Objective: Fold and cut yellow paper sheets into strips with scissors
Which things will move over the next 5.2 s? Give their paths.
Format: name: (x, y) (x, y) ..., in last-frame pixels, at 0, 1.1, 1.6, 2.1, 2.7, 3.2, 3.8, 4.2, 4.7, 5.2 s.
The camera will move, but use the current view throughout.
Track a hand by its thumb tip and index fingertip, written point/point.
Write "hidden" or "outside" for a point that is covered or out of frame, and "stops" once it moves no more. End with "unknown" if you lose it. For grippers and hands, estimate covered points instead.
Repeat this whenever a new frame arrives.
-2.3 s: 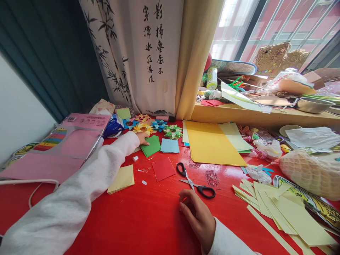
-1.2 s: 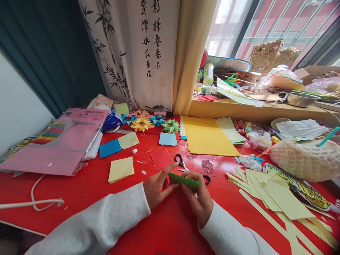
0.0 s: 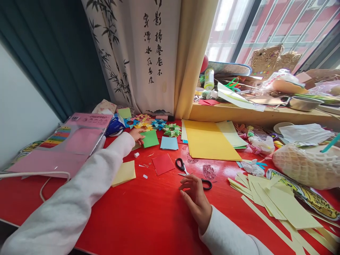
stack of light blue paper squares: (169, 143) (171, 143) (171, 143) (185, 187) (183, 185) (178, 189) (167, 140) (170, 143) stops
left hand: (149, 135)/(147, 131) (170, 147)/(167, 138) (170, 144)/(170, 137) (179, 186)/(182, 186) (180, 190)/(180, 170) (174, 179)/(177, 180) (167, 136)/(166, 135) (171, 138)/(170, 136) (165, 137)/(164, 136) (167, 141)/(164, 137)
right hand: (184, 190)/(186, 178) (184, 191)/(184, 180) (183, 193)/(184, 180) (186, 188)/(190, 174) (186, 189)/(187, 173) (184, 192)/(181, 182) (184, 190)/(184, 178) (185, 191)/(183, 180) (184, 192)/(182, 182) (184, 192)/(181, 183)

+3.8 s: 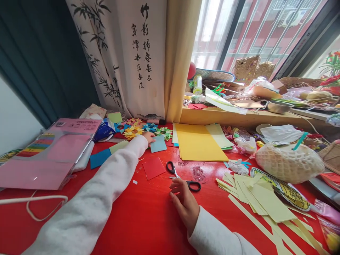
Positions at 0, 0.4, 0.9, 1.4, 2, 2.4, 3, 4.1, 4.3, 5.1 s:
stack of red paper squares: (154, 168) (154, 168) (154, 168) (154, 168) (156, 169) (146, 160) (148, 173) (160, 195) (160, 196) (159, 199)
stack of pale yellow paper squares: (111, 183) (111, 183) (111, 183) (111, 183) (111, 183) (111, 183) (111, 183) (112, 188) (111, 185) (108, 176)
left hand: (158, 140)/(157, 139) (162, 142)/(161, 140) (157, 141)/(155, 140) (158, 145)/(155, 141) (157, 179)/(156, 162) (147, 162)/(149, 154) (149, 169)/(147, 168) (114, 198)/(112, 178) (110, 184)/(111, 175) (111, 161)/(108, 157)
right hand: (173, 194)/(173, 182) (174, 194)/(172, 184) (173, 195)/(171, 185) (173, 196)/(170, 186) (172, 197)/(169, 188) (172, 198)/(169, 189) (169, 195)/(169, 187) (167, 197)/(170, 198) (166, 197)/(169, 198) (166, 198)/(167, 199)

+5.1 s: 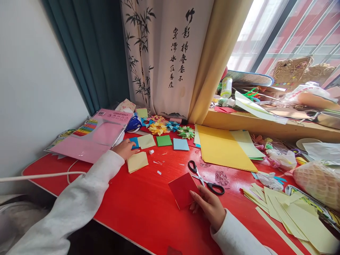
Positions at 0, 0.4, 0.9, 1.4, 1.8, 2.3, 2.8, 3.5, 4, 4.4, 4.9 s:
stack of red paper squares: (184, 191) (184, 191) (183, 191) (184, 190) (191, 182) (189, 185) (185, 191) (185, 193) stops
left hand: (140, 150)/(137, 146) (147, 148)/(147, 137) (149, 148)/(151, 138) (154, 144)/(156, 135) (184, 175)/(179, 180) (180, 177)/(174, 182) (171, 173)/(168, 181) (135, 160)/(131, 153) (135, 165)/(132, 157) (135, 166)/(132, 158) (133, 155)/(134, 148)
right hand: (192, 191)/(190, 193) (191, 192)/(191, 194) (190, 192)/(192, 196) (192, 191)/(193, 195) (200, 185)/(198, 183) (201, 186)/(195, 183) (197, 188)/(193, 192) stops

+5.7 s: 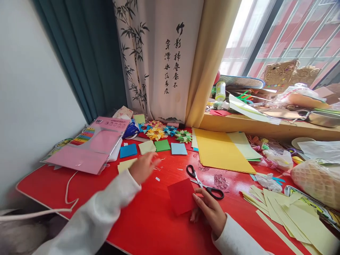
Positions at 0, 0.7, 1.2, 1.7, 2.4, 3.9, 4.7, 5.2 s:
stack of red paper squares: (182, 196) (129, 158) (127, 168) stops
black-handled scissors: (200, 184) (200, 184) (200, 184) (203, 181) (197, 187) (270, 197) stops
left hand: (157, 159)/(156, 153) (122, 155)/(126, 151) (147, 172)/(152, 165) (213, 195)/(211, 186) (198, 173)/(198, 166) (210, 159)/(206, 161) (206, 162)/(215, 162) (204, 162)/(214, 163)
right hand: (194, 194)/(192, 194) (193, 197)/(191, 195) (221, 183)/(217, 178) (250, 168)/(245, 164) (195, 201)/(194, 174) (217, 169)/(219, 166) stops

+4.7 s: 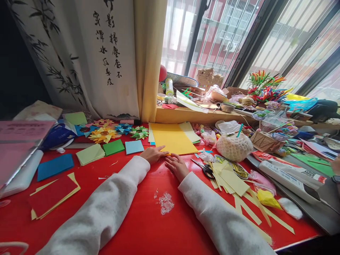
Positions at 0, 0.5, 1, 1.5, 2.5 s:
right hand: (170, 161)/(173, 155) (169, 161)/(173, 155) (170, 160)/(174, 155) (171, 159)/(176, 154) (172, 159)/(180, 151)

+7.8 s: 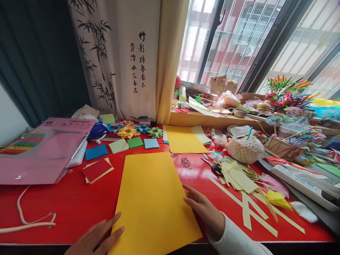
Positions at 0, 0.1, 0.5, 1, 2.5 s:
right hand: (186, 196)/(180, 184) (188, 193)/(184, 180) (188, 187)/(183, 180) (183, 179)/(180, 175) (187, 230)/(179, 208)

